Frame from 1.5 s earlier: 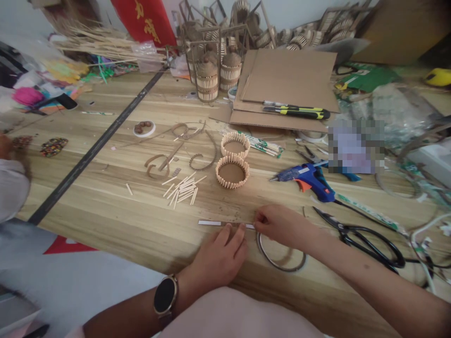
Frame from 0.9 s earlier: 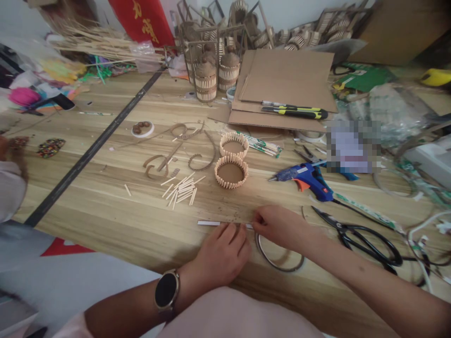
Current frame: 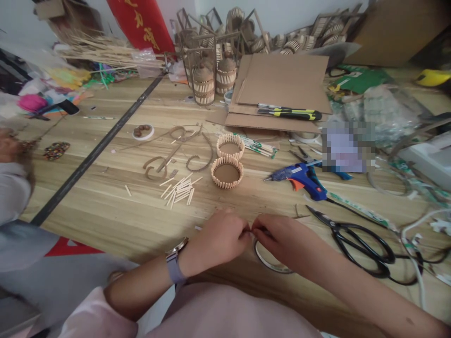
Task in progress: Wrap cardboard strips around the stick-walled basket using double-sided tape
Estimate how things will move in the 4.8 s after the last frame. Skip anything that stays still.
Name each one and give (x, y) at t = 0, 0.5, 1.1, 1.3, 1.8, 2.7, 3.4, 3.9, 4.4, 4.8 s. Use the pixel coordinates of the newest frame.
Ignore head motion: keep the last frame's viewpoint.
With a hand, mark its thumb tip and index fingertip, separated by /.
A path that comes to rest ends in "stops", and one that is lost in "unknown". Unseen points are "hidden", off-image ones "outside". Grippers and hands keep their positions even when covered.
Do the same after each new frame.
roll of double-sided tape: (276, 252) (270, 251) (299, 262) (282, 259) (277, 255) (279, 257) (286, 264) (280, 260) stops
cardboard strip with white tape patches: (250, 230) (251, 230) (247, 232) (245, 230) (238, 226) (240, 226) (245, 226) (241, 225) stops
left hand: (246, 231)/(244, 242) (244, 234)/(245, 242) (236, 233)/(239, 233) (229, 229)/(232, 231) (254, 233)/(248, 239) (249, 234)/(249, 246) (241, 242)/(242, 240) (243, 245)/(244, 242) (245, 244)/(251, 233) (246, 242)/(248, 237)
right hand: (258, 229)/(257, 239) (258, 232)/(257, 241) (279, 237)/(281, 251) (262, 235)/(262, 244) (261, 233)/(262, 243) (263, 239)/(265, 240) (270, 235)/(275, 241) (262, 229)/(265, 237) stops

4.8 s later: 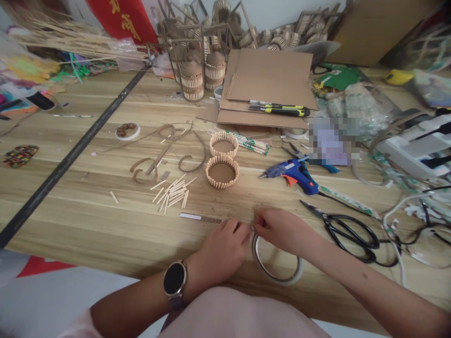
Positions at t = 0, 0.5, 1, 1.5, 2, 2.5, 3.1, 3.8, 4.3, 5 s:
roll of double-sided tape: (277, 257) (276, 258) (283, 262) (283, 261) (285, 263) (286, 261) hidden hidden (291, 252) (283, 217)
cardboard strip with white tape patches: (238, 224) (250, 232) (250, 234) (249, 233) (250, 232) (250, 234) (250, 233) (252, 233) (239, 191) (247, 212)
left hand: (245, 241)/(246, 236) (253, 234)/(248, 241) (254, 236)/(247, 253) (255, 234)/(248, 251) (256, 232)/(249, 247) (255, 232)/(249, 248) (257, 231)/(254, 243) (255, 234)/(253, 245) (232, 208)/(233, 218) (243, 211)/(241, 226)
right hand: (258, 226)/(261, 234) (261, 231)/(260, 243) (269, 235)/(259, 240) (270, 236)/(261, 239) (272, 234)/(262, 236) (274, 235)/(263, 231) (273, 234)/(271, 239) (272, 233)/(271, 240) (284, 250)/(274, 258) (265, 245)/(267, 216)

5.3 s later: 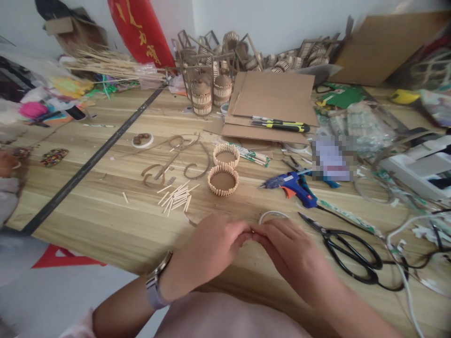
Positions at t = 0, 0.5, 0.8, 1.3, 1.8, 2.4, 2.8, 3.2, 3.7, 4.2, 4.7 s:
cardboard strip with white tape patches: (236, 232) (231, 211) (226, 180) (229, 206) (235, 177) (240, 185) (240, 185) (238, 187) stops
stick-walled basket with cardboard base: (223, 180) (223, 180) (223, 180) (231, 197) (231, 197) (233, 199) (234, 200) (227, 199) stops
left hand: (243, 232)/(246, 240) (201, 217)/(196, 225) (212, 189)/(208, 193) (204, 213)/(195, 217) (205, 179)/(205, 183) (215, 207)/(224, 202) (220, 208)/(221, 208) (222, 213)/(220, 215) (230, 213)/(229, 217) (234, 212)/(231, 218) (235, 215)/(231, 220)
right hand: (261, 234)/(253, 232) (275, 196)/(273, 203) (242, 182)/(240, 190) (271, 199)/(273, 209) (269, 177)/(271, 182) (263, 203)/(267, 212) (260, 207)/(259, 212) (264, 207)/(256, 205) (252, 216)/(254, 223) (247, 217)/(241, 222) (246, 217)/(242, 224)

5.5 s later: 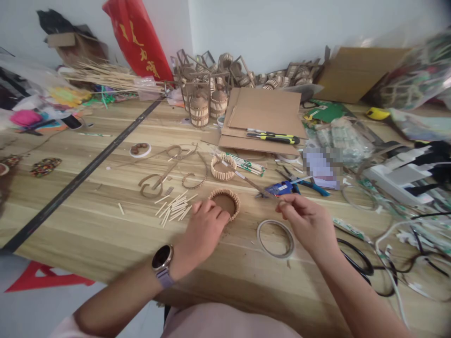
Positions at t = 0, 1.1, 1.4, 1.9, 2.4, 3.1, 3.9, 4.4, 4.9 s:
roll of double-sided tape: (276, 239) (276, 239) (276, 239) (280, 233) (276, 231) (323, 294) (297, 287) stops
cardboard strip with white tape patches: (247, 180) (205, 264) (199, 258) (202, 244) stops
left hand: (224, 221)/(226, 223) (240, 273)/(246, 258) (238, 260)/(247, 258) (241, 257)/(241, 259) (257, 245)/(253, 247) (233, 255)/(239, 249) (235, 264)/(242, 255) stops
right hand: (282, 204)/(276, 210) (261, 257)/(261, 273) (268, 250)/(263, 260) (282, 249)/(280, 251) (283, 250)/(280, 253) (283, 264)/(296, 278) (264, 258)/(272, 271) (267, 257)/(270, 269) (270, 255)/(269, 267)

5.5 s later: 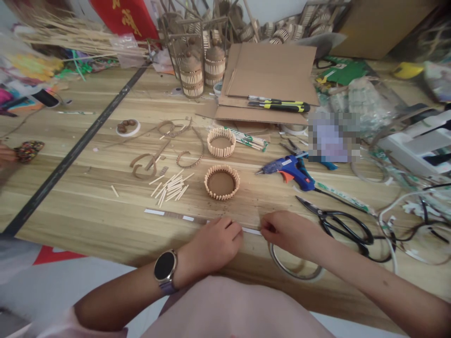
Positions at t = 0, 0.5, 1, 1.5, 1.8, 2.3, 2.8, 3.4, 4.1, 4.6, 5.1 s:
roll of double-sided tape: (297, 257) (296, 257) (293, 248) hidden hidden hidden hidden (281, 211) stops
cardboard strip with white tape patches: (203, 221) (204, 221) (205, 224) (209, 217) (211, 215) (192, 212) (199, 226) (207, 227) (220, 237) (230, 238) (230, 239)
black scissors: (334, 221) (334, 221) (334, 221) (334, 221) (334, 221) (334, 221) (334, 221) (338, 227) (357, 256) (318, 261) (316, 262)
left hand: (237, 238)/(236, 239) (254, 229)/(250, 231) (259, 230)/(262, 236) (265, 232)/(262, 238) (264, 226)/(260, 231) (246, 186)/(244, 195) (257, 199)/(250, 207) (269, 219)/(268, 228) (287, 218)/(285, 227) (291, 220)/(290, 231) (292, 226)/(295, 236)
right hand: (268, 230)/(268, 240) (269, 229)/(268, 240) (274, 228)/(275, 238) (278, 228)/(278, 237) (276, 221)/(277, 230) (304, 220)/(293, 216) (292, 197)/(295, 176) (316, 222)/(309, 211) (337, 251)/(332, 223) (323, 278)/(287, 239) (307, 272)/(284, 243)

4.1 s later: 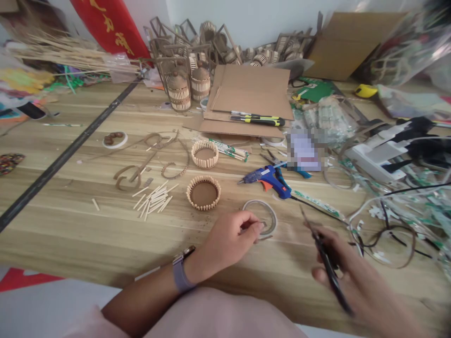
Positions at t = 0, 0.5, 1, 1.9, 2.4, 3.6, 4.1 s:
cardboard strip with white tape patches: (199, 248) (208, 248) (208, 249) (208, 252) (210, 250) (251, 224) (245, 220)
black scissors: (326, 260) (288, 268) (287, 268) (292, 275) (306, 249) (298, 252) (298, 252)
left hand: (262, 226)/(261, 235) (265, 228)/(265, 238) (266, 234)/(269, 244) (273, 237)/(272, 251) (269, 236)/(278, 234) (213, 224)/(225, 220) (242, 219)/(242, 212)
right hand: (310, 257)/(307, 229) (292, 285)/(265, 247) (279, 279)/(264, 251) (282, 280)/(270, 264) (303, 251)/(300, 240) (343, 214)/(343, 193) (249, 218)/(251, 230)

